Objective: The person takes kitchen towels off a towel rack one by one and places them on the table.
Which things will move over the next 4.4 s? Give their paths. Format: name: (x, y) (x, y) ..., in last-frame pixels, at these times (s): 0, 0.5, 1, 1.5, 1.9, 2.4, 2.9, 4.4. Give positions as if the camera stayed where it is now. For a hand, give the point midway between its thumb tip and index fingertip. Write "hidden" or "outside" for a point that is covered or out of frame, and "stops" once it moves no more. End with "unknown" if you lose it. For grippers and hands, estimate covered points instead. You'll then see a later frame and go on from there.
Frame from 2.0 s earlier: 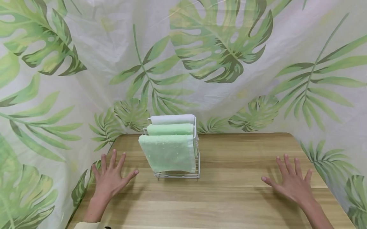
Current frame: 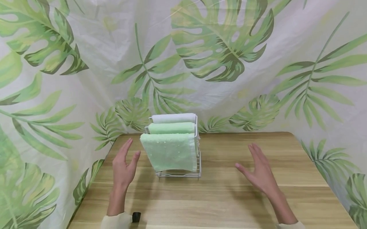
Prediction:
left hand: (130, 145) (133, 141) (135, 138) stops
right hand: (236, 154) (227, 152) (216, 150) (205, 145) (194, 140) (179, 135) (171, 133) (165, 136)

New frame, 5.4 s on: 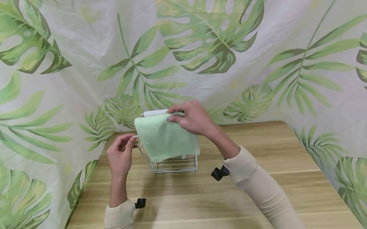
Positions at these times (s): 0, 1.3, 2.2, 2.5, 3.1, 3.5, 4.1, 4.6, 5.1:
light green dotted towel: (167, 137) (185, 124) (214, 137) (218, 147) (220, 160) (220, 168) (222, 178) (220, 172) (219, 167)
right hand: (161, 118) (183, 101) (209, 115) (212, 127) (214, 143) (214, 151) (215, 161) (213, 151) (210, 146)

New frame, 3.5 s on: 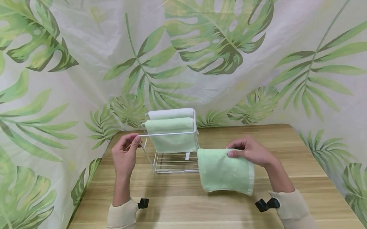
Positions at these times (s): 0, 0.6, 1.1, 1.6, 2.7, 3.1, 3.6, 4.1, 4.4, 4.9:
light green dotted towel: (226, 170) (227, 181) (225, 174) (224, 169) (221, 167) stops
right hand: (219, 153) (220, 163) (218, 152) (214, 147) (212, 148) (210, 143) (199, 133) (191, 121) (185, 117) (174, 118)

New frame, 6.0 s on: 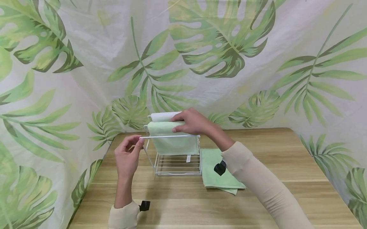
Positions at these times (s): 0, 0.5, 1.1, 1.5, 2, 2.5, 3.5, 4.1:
pale green towel with tag: (174, 137) (174, 138) (174, 138) (174, 137) (173, 132) (173, 123) (175, 101) (192, 97)
right hand: (164, 127) (165, 126) (166, 125) (166, 124) (166, 116) (166, 105) (176, 82) (193, 77)

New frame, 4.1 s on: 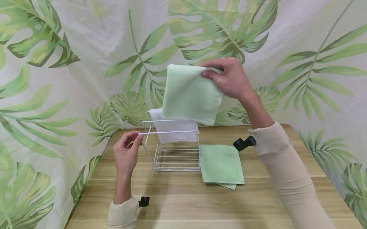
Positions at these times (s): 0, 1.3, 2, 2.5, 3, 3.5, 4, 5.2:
pale green towel with tag: (192, 94) (237, 115) (249, 140) (259, 157) (266, 171) (269, 179) (269, 177) (261, 170)
right hand: (193, 73) (240, 96) (244, 122) (251, 138) (258, 152) (261, 159) (260, 160) (250, 149)

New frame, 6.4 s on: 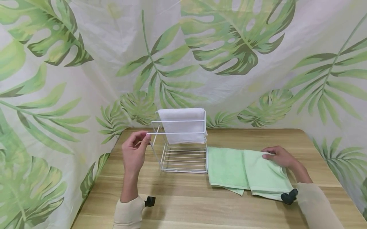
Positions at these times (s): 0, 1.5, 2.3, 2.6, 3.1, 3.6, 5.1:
right hand: (253, 154) (228, 122) (206, 108) (203, 106) (195, 106) (185, 107) (173, 110)

